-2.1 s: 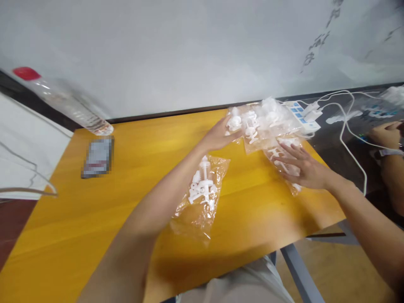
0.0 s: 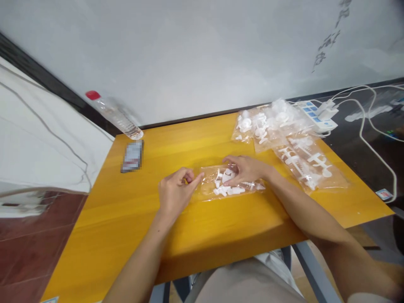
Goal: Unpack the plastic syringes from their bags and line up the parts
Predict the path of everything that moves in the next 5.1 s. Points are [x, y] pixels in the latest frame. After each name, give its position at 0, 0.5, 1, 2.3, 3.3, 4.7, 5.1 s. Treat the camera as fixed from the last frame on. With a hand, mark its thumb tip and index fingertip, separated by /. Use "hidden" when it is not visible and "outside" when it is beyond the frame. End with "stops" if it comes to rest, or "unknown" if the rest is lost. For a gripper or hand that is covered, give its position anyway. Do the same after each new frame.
white syringe plunger: [220, 178] [219, 179] [221, 179] [220, 174] [185, 158] [194, 154] [188, 154]
clear syringe barrel: hidden hidden [234, 179] [239, 178] [203, 155] [208, 149] [202, 149]
bunch of small white nozzle tips: [229, 190] [225, 190] hidden hidden [250, 175] stops
left hand: [201, 175]/[194, 182] [204, 184]/[206, 181] [218, 178]/[216, 175] [226, 176]/[215, 168] [182, 159]/[178, 155] [203, 156]/[193, 149] [197, 156]/[188, 150]
right hand: [225, 187]/[223, 162] [228, 196]/[220, 167] [229, 193]/[222, 158] [241, 158]/[229, 153] [233, 138]/[240, 155] [216, 135]/[229, 150] [210, 139]/[216, 146]

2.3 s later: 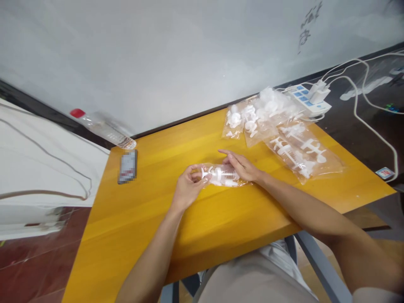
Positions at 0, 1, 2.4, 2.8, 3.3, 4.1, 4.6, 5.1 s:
white syringe plunger: [212, 174] [174, 163] [181, 158] [176, 159] [156, 163] [143, 156] [143, 148] [146, 142]
clear syringe barrel: [230, 176] [191, 158] [195, 151] [189, 152] [165, 151] [148, 140] [154, 140] [159, 139]
left hand: [214, 176]/[205, 169] [168, 165]/[166, 161] [190, 159]/[180, 153] [184, 159]/[175, 154] [153, 155]/[156, 158] [144, 151]/[140, 153] [147, 148]/[140, 147] [154, 142]/[145, 141]
right hand: [228, 156]/[218, 151] [216, 137]/[228, 152] [200, 136]/[217, 148] [194, 141]/[203, 147] [166, 136]/[165, 134] [142, 138]/[154, 143] unknown

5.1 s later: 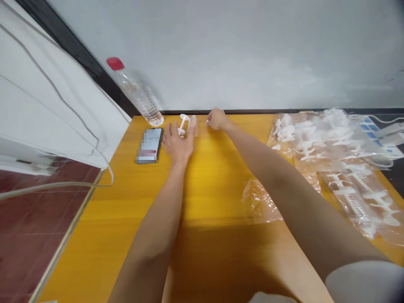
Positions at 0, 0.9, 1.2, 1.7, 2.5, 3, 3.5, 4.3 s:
clear plastic syringe bag: [262, 202] [262, 202] [284, 198] [273, 200] [298, 202] [302, 217] [307, 212] [301, 214]
bunch of small white nozzle tips: [297, 206] [297, 206] [304, 207] [285, 204] [246, 200] [249, 204] [243, 202] [237, 200]
left hand: [193, 129]/[181, 124] [213, 161]/[210, 157] [261, 213]/[254, 205] [259, 212]/[251, 197] [243, 206]/[243, 187] [253, 214]/[254, 196] [247, 206]/[249, 195] [225, 203]/[222, 200]

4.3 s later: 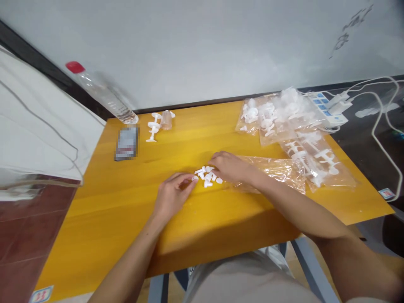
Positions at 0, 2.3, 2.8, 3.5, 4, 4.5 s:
left hand: [195, 179]/[195, 178] [175, 138]/[176, 133] [195, 176]/[197, 178] [182, 125]/[181, 125] [186, 149]/[186, 146] [201, 176]/[201, 176]
right hand: [214, 169]/[214, 172] [180, 122]/[179, 123] [217, 174]/[216, 178] [187, 126]/[187, 126] [185, 130]/[183, 129] unknown

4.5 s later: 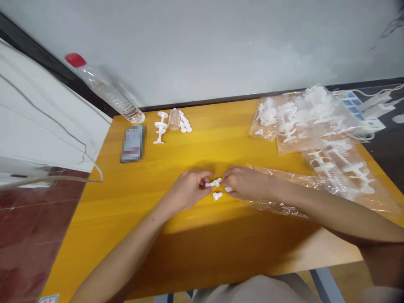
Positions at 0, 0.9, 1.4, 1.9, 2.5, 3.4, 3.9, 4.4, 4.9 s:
clear plastic syringe bag: [284, 198] [284, 198] [284, 198] [284, 198] [279, 202] [282, 204] [321, 214] [377, 226] [384, 231]
clear plastic syringe bag: [330, 173] [330, 173] [330, 173] [330, 173] [330, 173] [330, 174] [328, 160] [333, 162] [317, 168]
bunch of small white nozzle tips: [217, 186] [183, 125] [183, 125] [184, 130] stops
clear syringe with white plunger: hidden hidden hidden hidden [342, 183] [336, 176] [333, 162] [341, 164] [326, 170]
left hand: [212, 187]/[212, 187] [205, 176]/[200, 174] [187, 158]/[187, 157] [178, 144]/[176, 140] [263, 221]/[267, 196] [263, 227]/[267, 204] [296, 235]/[293, 209] [363, 229]/[344, 204] [318, 190]/[323, 176]

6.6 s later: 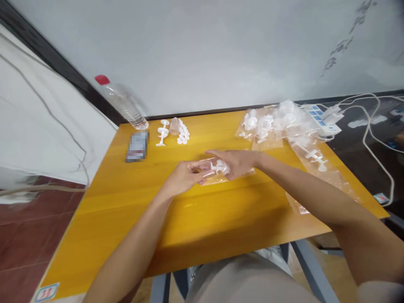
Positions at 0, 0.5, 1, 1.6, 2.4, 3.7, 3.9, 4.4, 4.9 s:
clear plastic syringe bag: [219, 168] [233, 175] [234, 169] [242, 172] [245, 170] stops
clear syringe with white plunger: [219, 167] [233, 171] [231, 170] [191, 167] [225, 177] [197, 154] [192, 149] [189, 156] [187, 158]
left hand: [214, 174]/[213, 170] [229, 178]/[224, 176] [199, 164]/[191, 164] [147, 167]/[143, 170] [220, 174]/[216, 179] [191, 161]/[185, 158] [178, 158]/[181, 163] [187, 160]/[180, 158] [183, 159]/[174, 157]
right hand: [228, 177]/[204, 154] [234, 176]/[222, 163] [234, 165]/[228, 155] [246, 172]/[241, 158] [238, 159]/[245, 173] [211, 134]/[227, 147] [204, 127]/[215, 135] [201, 138]/[209, 145] [205, 136]/[217, 145]

